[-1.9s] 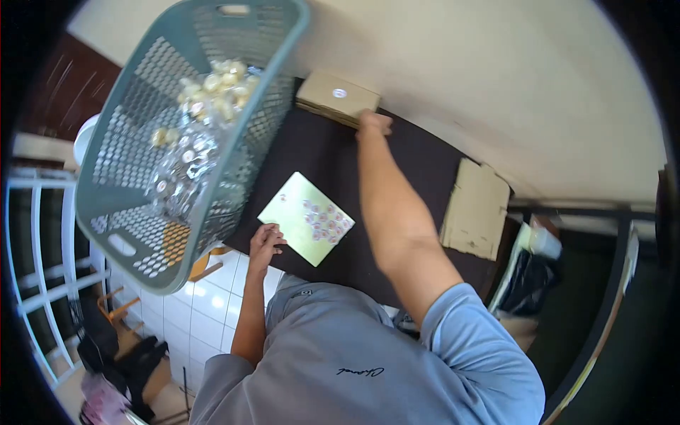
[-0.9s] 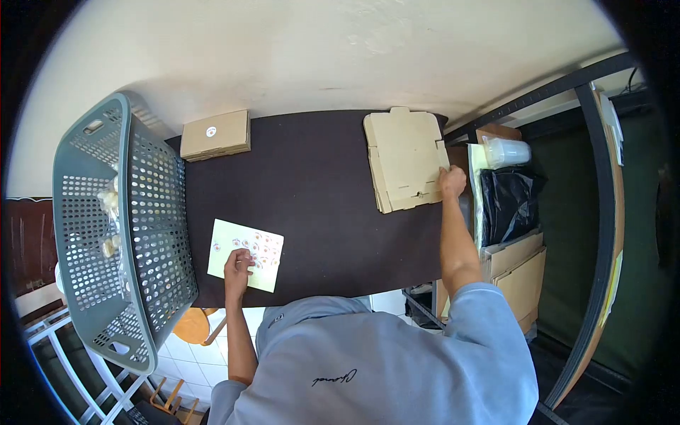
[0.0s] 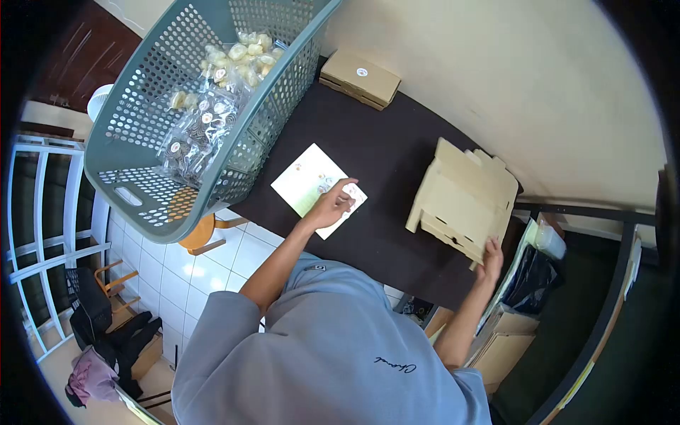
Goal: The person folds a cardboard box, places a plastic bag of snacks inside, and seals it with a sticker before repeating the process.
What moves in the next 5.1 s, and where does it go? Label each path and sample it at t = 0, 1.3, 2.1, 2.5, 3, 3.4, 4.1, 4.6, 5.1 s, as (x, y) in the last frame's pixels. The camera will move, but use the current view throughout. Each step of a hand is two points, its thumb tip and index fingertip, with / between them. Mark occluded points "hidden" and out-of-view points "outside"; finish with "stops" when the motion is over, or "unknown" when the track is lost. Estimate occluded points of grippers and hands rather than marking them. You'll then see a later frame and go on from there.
foldable cardboard box with open lid: (464, 202) (398, 188) (400, 184) stops
left hand: (352, 202)/(355, 182) (367, 208)/(373, 204) (372, 207)/(372, 205) (380, 209)/(366, 214) (379, 205)/(368, 199) (378, 214)/(375, 206) (181, 120)/(190, 108) (167, 137)/(161, 135) (177, 166)/(170, 162)
right hand: (487, 239)/(488, 234) (418, 225)/(417, 223) (404, 232)/(410, 227) (403, 222)/(416, 222) (395, 229)/(399, 223) (394, 221)/(397, 219) (396, 233)/(402, 223) (421, 255)/(425, 249) (440, 228)/(437, 218)

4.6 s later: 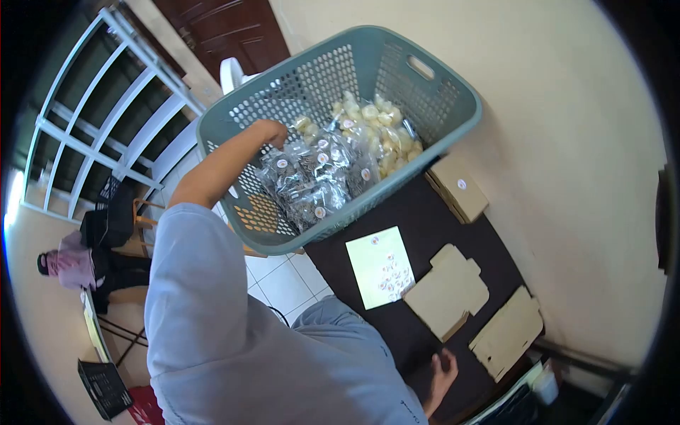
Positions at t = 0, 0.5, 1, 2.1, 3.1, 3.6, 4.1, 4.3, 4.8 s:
clear bag of dark swirl snacks: hidden hidden (276, 166) (458, 310) (435, 312) (432, 317) (421, 318) (418, 318) (423, 313)
left hand: (280, 152)/(276, 146) (277, 182)/(270, 172) (259, 166)/(259, 168) (456, 294)/(464, 283) (442, 302)/(441, 298) (439, 308)/(439, 305) (426, 313)/(431, 310) (423, 313)/(425, 310) (424, 298)/(428, 296)
right hand: (437, 357)/(442, 354) (464, 343)/(465, 334) (465, 358)/(464, 354) (459, 316)/(462, 301) (445, 308)/(442, 306) (443, 314)/(439, 315) (433, 316)/(430, 317) stops

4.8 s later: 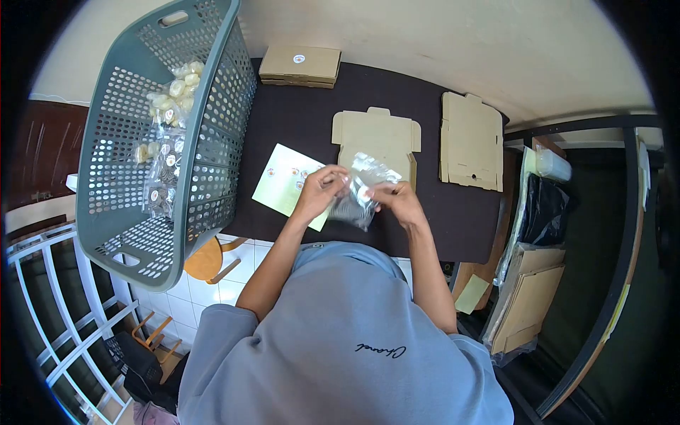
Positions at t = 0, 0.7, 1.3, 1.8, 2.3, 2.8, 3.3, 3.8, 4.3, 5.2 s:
clear bag of dark swirl snacks: (361, 192) (362, 176) stops
clear bag of dark swirl snacks: hidden hidden hidden hidden hidden hidden (114, 164) (102, 122) (218, 189) (301, 187)
left hand: (345, 180)/(348, 175) (332, 184)/(332, 175) (242, 217)/(249, 193) (131, 180)/(136, 174) (152, 186)/(149, 183) (141, 205)/(140, 203) (111, 183)/(117, 181) (91, 133)/(92, 130) (203, 236)/(200, 219) (254, 179)/(273, 178)
right hand: (369, 194)/(367, 193) (377, 189)/(395, 166) (339, 205)/(349, 176) (337, 207)/(347, 179) (354, 198)/(360, 179) (407, 183)/(406, 184) (402, 179)/(402, 180) (395, 149)/(392, 146) (252, 202)/(246, 125) (319, 194)/(324, 193)

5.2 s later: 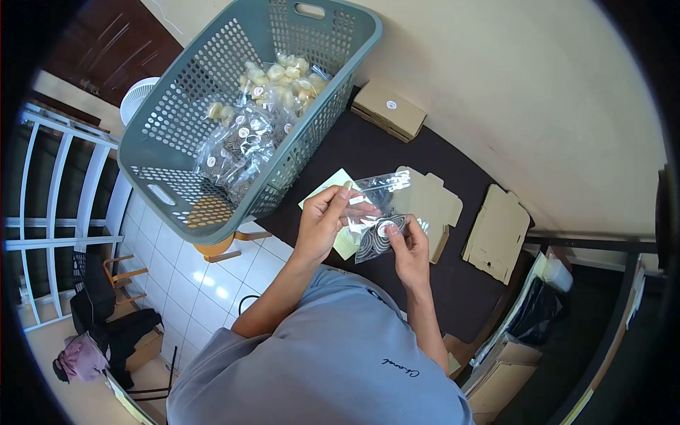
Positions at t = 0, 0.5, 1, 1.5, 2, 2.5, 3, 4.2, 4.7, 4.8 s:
clear bag of dark swirl snacks: (378, 216) (380, 231) (380, 239) (411, 209) (417, 230) (405, 224) (422, 233) stops
left hand: (347, 191)/(361, 197) (375, 210)/(372, 223) (385, 218)/(381, 229) (401, 174)/(405, 185) (415, 228)/(417, 226) (407, 224)/(406, 219) (384, 230)/(384, 230) (391, 227)/(400, 210) (292, 266)/(316, 236) (219, 178)/(240, 159)
right hand: (388, 227)/(389, 228) (393, 245)/(395, 227) (396, 246)/(396, 257) (419, 233)/(425, 221) (429, 231)/(426, 227) (426, 231)/(421, 228) (437, 221)/(433, 218) (410, 240)/(424, 225) (393, 239)/(407, 222) (399, 238)/(412, 223)

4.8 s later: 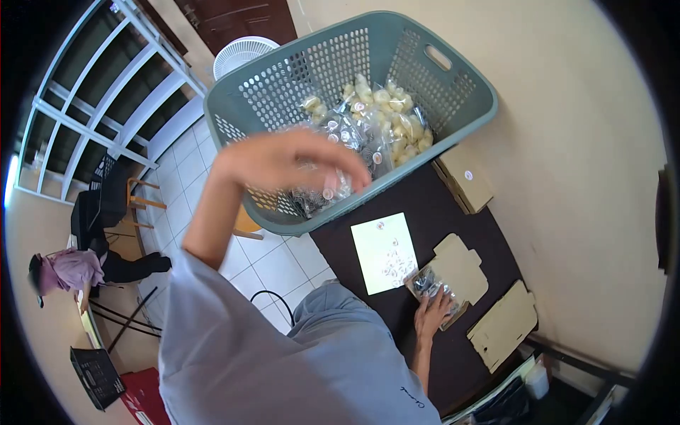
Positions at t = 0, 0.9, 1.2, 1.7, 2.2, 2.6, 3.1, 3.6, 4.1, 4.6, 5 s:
clear bag of dark swirl snacks: hidden hidden (294, 118) (366, 92) (343, 111) (387, 105) (415, 230) (485, 253) (496, 270) (501, 295) (484, 302)
left hand: (344, 191)/(365, 181) (284, 140)/(281, 136) (292, 116)/(295, 120) (362, 74)/(361, 79) (367, 94)/(368, 93) (404, 112)/(409, 118) (419, 263)/(440, 236) (415, 296)/(419, 292) (450, 255)/(449, 259) (453, 268)/(444, 280) (437, 283)/(420, 291)
right hand: (425, 296)/(442, 287) (451, 330)/(458, 326) (452, 327)/(456, 324) (469, 294)/(469, 289) (442, 295)/(443, 290) (444, 287)/(450, 274) (454, 290)/(462, 274) (481, 285)/(483, 280) (445, 299)/(444, 293) (444, 299)/(446, 298) (443, 305)/(444, 299)

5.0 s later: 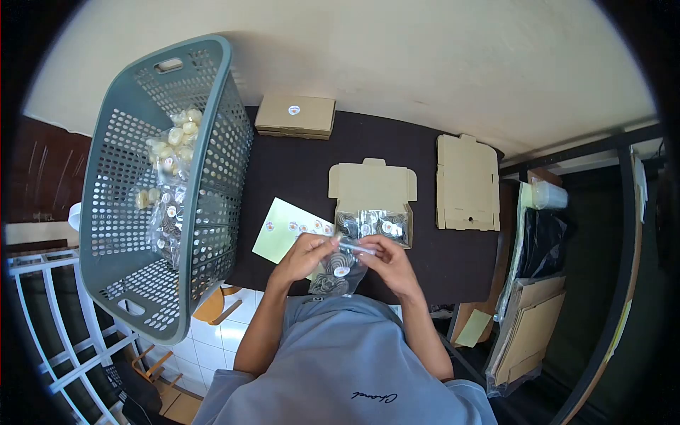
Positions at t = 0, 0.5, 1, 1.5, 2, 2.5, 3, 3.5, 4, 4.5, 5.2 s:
clear bag of dark swirl snacks: (340, 267) (315, 266) (168, 282) (113, 258) (103, 286) hidden hidden hidden hidden hidden hidden
clear bag of dark swirl snacks: hidden hidden hidden hidden (202, 266) (116, 225) (299, 244) (349, 258) (332, 260) (347, 265) (356, 232)
left hand: (337, 239)/(334, 257) (302, 241)/(314, 253) (118, 343)/(116, 324) (101, 314)/(119, 311) (104, 312)/(122, 314) (105, 304)/(117, 310) (260, 239)/(268, 232) (326, 227)/(330, 242) (301, 212)/(314, 236) (343, 244)/(338, 262) (346, 177)/(348, 207)
right hand: (360, 254)/(357, 246) (360, 271)/(357, 270) (297, 241)/(292, 218) (170, 190)/(171, 190) (194, 264)/(194, 270) (109, 219)/(110, 202) (321, 272)/(329, 237) (346, 286)/(359, 254) (342, 251)/(334, 252) (345, 263)/(345, 264) (358, 256)/(367, 221)

